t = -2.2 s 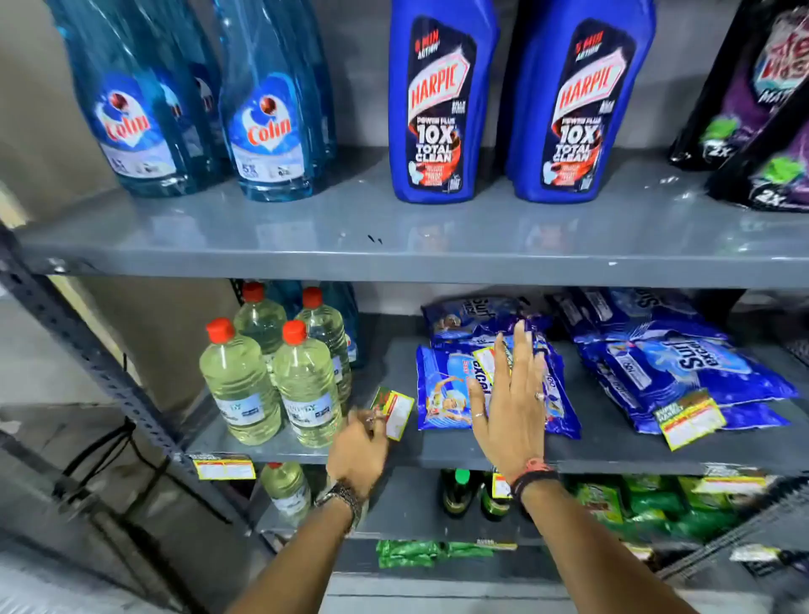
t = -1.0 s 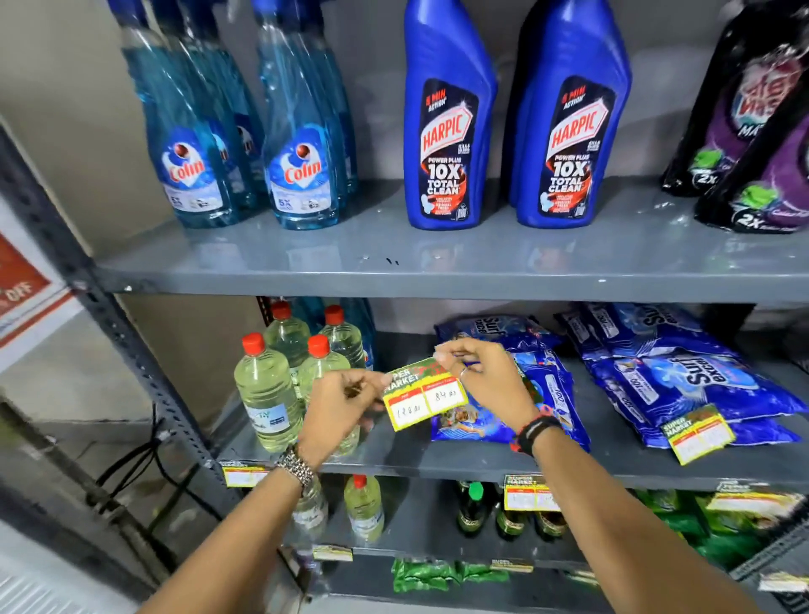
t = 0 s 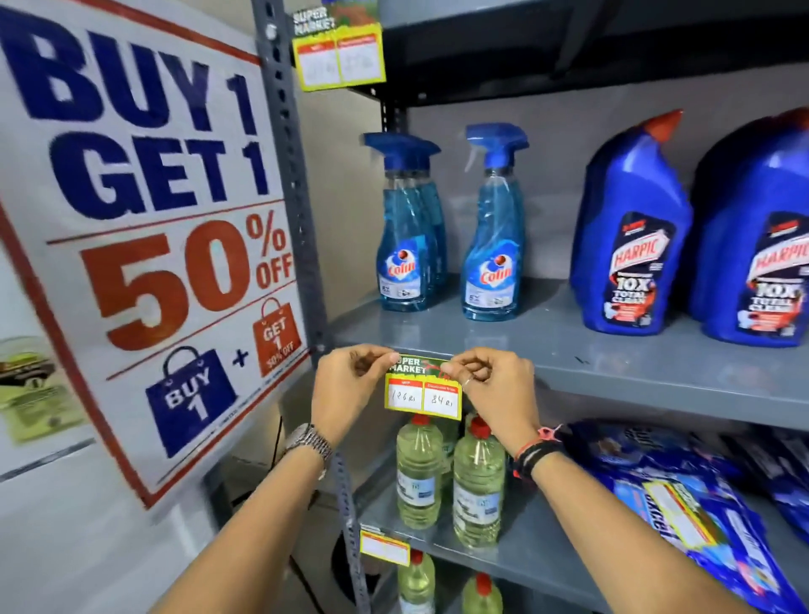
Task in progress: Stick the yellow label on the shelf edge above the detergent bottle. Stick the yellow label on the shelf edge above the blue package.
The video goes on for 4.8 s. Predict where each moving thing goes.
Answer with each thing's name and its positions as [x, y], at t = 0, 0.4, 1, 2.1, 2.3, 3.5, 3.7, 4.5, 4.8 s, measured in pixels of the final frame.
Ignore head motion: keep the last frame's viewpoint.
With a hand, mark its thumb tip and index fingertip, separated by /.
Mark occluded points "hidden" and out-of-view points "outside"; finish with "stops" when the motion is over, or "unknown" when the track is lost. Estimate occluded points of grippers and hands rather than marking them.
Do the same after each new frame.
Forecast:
yellow supermarket price label: [681, 513] [681, 513] [681, 513] [681, 513] [681, 513] [703, 512] [695, 513] [720, 529] [736, 482]
left hand: [397, 354]/[395, 355] [395, 345]/[394, 346] [398, 344]/[399, 322] [394, 370]/[412, 316] [481, 382]/[488, 335] [633, 548]/[610, 497] [625, 539]/[600, 493] [675, 485]/[674, 480] [676, 443]/[676, 438]
right hand: [445, 364]/[448, 368] [446, 358]/[447, 362] [430, 356]/[459, 334] [502, 374]/[471, 334] [590, 410]/[563, 354] [715, 529]/[738, 562] [712, 532]/[714, 539] [759, 506]/[747, 494] [790, 458]/[781, 450]

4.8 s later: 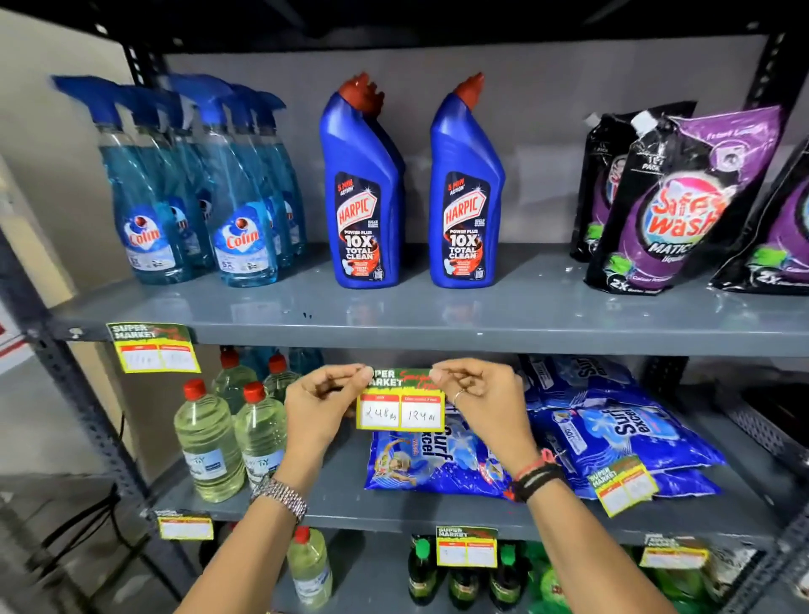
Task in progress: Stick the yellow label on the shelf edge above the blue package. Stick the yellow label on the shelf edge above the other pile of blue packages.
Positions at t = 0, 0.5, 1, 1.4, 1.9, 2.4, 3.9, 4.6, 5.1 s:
yellow supermarket price label: [401, 400] [414, 356] [406, 353] [407, 355] [412, 354] [426, 353] stops
yellow supermarket price label: [622, 485] [622, 485] [622, 485] [622, 485] [622, 485] [622, 485] [626, 480] [657, 431] [772, 381]
left hand: [367, 376]/[367, 372] [384, 327]/[374, 329] [398, 316]/[379, 292] [394, 324]/[395, 307] [374, 326]/[384, 303] [426, 376]/[423, 328] [576, 468]/[558, 452] [628, 409]/[622, 410] [725, 358]/[716, 353]
right hand: [435, 374]/[432, 368] [444, 328]/[446, 329] [426, 322]/[439, 291] [412, 328]/[430, 304] [448, 331]/[432, 304] [531, 380]/[514, 323] [640, 460]/[636, 458] [677, 417]/[681, 412] [791, 361]/[797, 358]

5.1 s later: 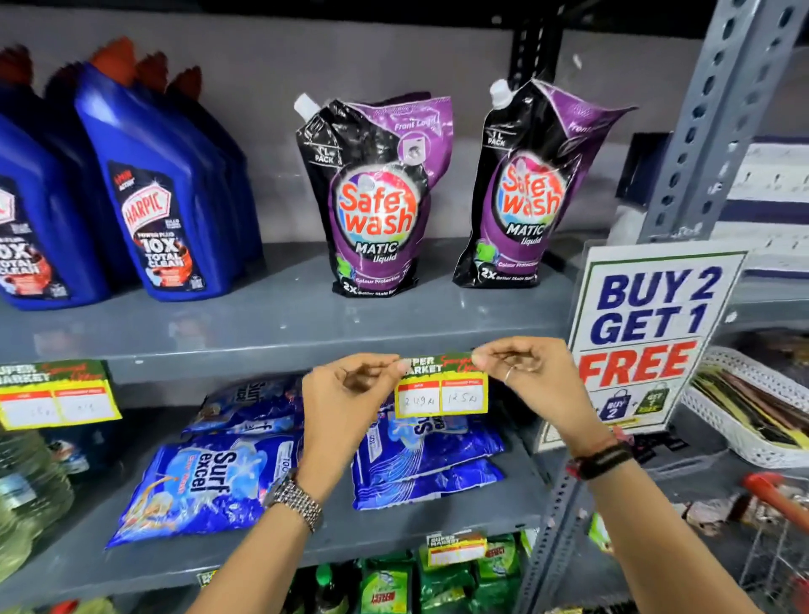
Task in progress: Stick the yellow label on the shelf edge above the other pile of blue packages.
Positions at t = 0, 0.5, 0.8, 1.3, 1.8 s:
yellow supermarket price label: [441, 386] [456, 363] stops
left hand: [407, 365]/[401, 360] [425, 338]/[416, 341] [423, 338]/[409, 326] [424, 328]/[431, 308] [405, 334]/[425, 313]
right hand: [473, 361]/[474, 358] [483, 337]/[486, 336] [482, 330]/[496, 315] [466, 332]/[459, 302] [498, 332]/[462, 309]

